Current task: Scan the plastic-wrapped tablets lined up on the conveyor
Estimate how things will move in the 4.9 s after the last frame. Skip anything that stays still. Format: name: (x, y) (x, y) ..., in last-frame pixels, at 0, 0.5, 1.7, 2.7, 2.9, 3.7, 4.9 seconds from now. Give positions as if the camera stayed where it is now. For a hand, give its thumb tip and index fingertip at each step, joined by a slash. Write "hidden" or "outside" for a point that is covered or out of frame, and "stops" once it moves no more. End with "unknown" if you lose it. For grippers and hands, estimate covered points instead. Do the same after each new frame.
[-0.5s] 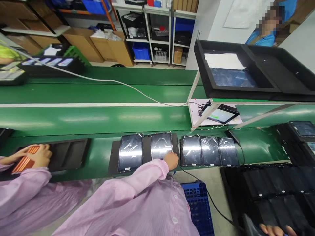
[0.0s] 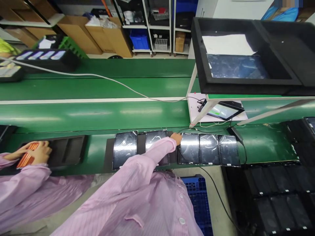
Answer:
handheld barcode scanner: hidden (228, 205) (152, 180) (117, 181) (123, 181) (173, 167) hidden
black tray with two wrapped tablets: (141, 148) (142, 146) (139, 148) (139, 148) (139, 148) (139, 151) (214, 149)
left hand: (180, 140)/(182, 139) (180, 149)/(181, 150) (108, 162)/(111, 156) (100, 166)/(103, 160) (103, 165)/(106, 159) (112, 146)/(113, 147) (181, 151)/(179, 145)

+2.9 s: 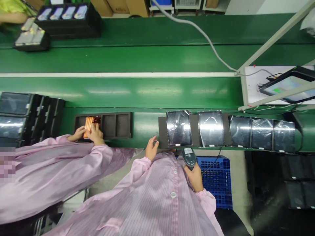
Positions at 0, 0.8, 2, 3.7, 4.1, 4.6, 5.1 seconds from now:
handheld barcode scanner: (190, 158) (233, 150) hidden (232, 124) (233, 126) (213, 129) (213, 127)
black tray with two wrapped tablets: (194, 129) (193, 132) (267, 135) (267, 135) (270, 136) (262, 131) (263, 133)
left hand: (158, 142)/(157, 136) (162, 125)/(160, 125) (229, 134)/(225, 128) (230, 146)/(231, 146) (231, 136)/(224, 130) (215, 138)/(208, 134) (230, 137)/(226, 131)
right hand: (185, 164)/(186, 160) (231, 140)/(230, 137) unknown

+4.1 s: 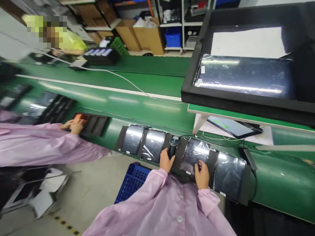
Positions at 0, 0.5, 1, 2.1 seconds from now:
handheld barcode scanner: (173, 146) (151, 143) stops
black tray with two wrapped tablets: (212, 167) (210, 159) (212, 162) (204, 164)
left hand: (172, 155)/(168, 148) (153, 152)/(150, 148) (166, 156)/(167, 149) (174, 152)/(173, 151)
right hand: (195, 163)/(197, 160) (201, 166)/(202, 162) (197, 159)/(207, 158) (245, 174)/(242, 177)

